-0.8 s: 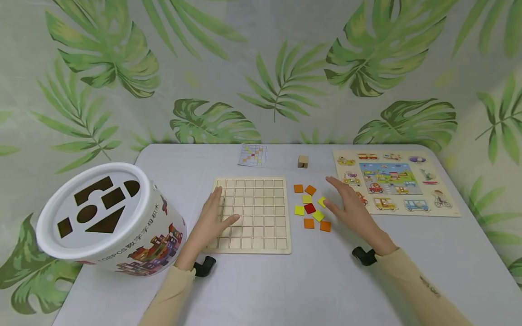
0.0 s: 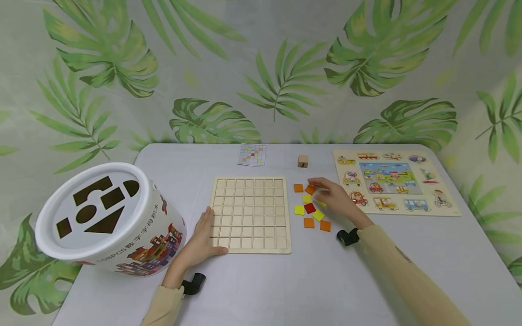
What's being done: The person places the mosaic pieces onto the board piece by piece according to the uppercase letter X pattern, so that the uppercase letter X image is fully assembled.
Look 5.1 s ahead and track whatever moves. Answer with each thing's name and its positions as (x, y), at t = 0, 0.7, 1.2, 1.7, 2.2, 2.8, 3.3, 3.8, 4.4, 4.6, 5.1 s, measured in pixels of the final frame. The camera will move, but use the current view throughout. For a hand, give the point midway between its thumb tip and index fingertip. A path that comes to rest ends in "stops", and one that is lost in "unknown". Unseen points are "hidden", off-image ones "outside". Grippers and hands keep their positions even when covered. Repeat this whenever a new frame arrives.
yellow square tile: (307, 199) (307, 199) (306, 198) (305, 196) (270, 188) (230, 191) stops
right hand: (313, 188) (311, 191) (309, 196) (306, 196) (272, 189) (234, 191) (233, 190) (275, 181) (305, 186) (303, 188) (301, 187)

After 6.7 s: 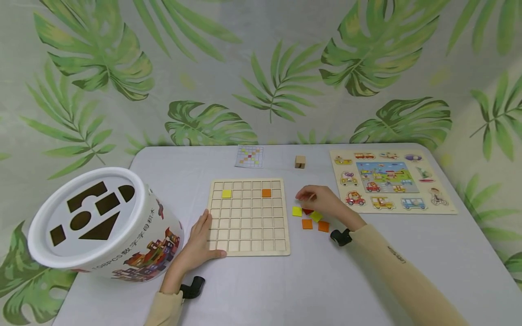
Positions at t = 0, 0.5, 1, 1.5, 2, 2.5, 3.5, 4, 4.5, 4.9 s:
yellow square tile: (297, 211) (297, 212) (298, 207) (275, 199) (245, 199) (240, 202) stops
orange square tile: (310, 189) (310, 189) (310, 189) (310, 189) (310, 189) (310, 189) (310, 189) (311, 191) (278, 194) (261, 201)
right hand: (301, 201) (300, 212) (301, 207) (279, 198) (250, 199) (245, 200) (315, 190) (312, 190) (281, 195) (264, 201)

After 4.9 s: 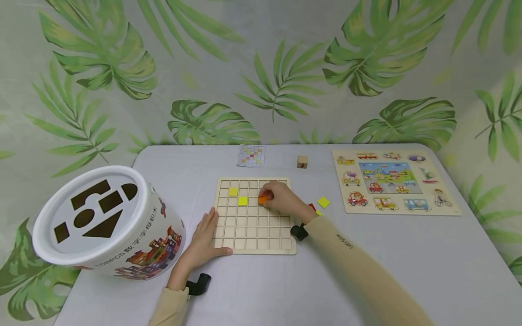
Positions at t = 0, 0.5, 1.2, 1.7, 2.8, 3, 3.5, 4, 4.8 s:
red square tile: (312, 206) (310, 207) (309, 208) (309, 205) (261, 206) (253, 209) stops
right hand: (265, 200) (271, 197) (312, 204) (310, 205) (263, 207) (255, 209) (258, 208) (301, 200) (311, 224)

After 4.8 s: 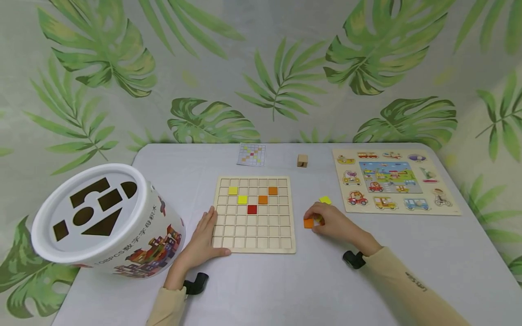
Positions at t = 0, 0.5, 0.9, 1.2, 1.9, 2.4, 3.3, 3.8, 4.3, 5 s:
orange square tile: (308, 223) (286, 215) (249, 216) (240, 219) stops
yellow square tile: (318, 215) (318, 215) (318, 215) (318, 215) (318, 215) (316, 215) (286, 212) (262, 219) stops
right hand: (311, 223) (288, 215) (252, 216) (244, 219) (257, 214) (316, 210) (287, 213) (265, 219) (285, 213) (325, 226)

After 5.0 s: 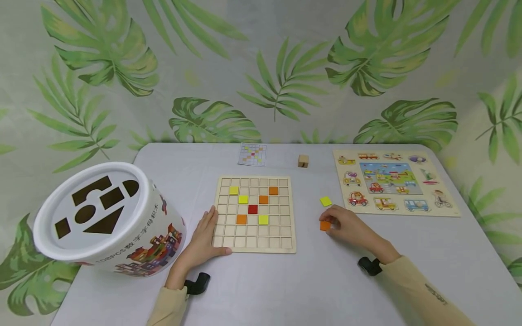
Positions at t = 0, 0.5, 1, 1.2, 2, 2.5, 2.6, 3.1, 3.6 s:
orange square tile: (325, 225) (293, 217) (242, 224) (234, 227) (230, 229) stops
right hand: (326, 226) (293, 217) (245, 224) (238, 227) (234, 229) (247, 222) (261, 216) (324, 202) (323, 203)

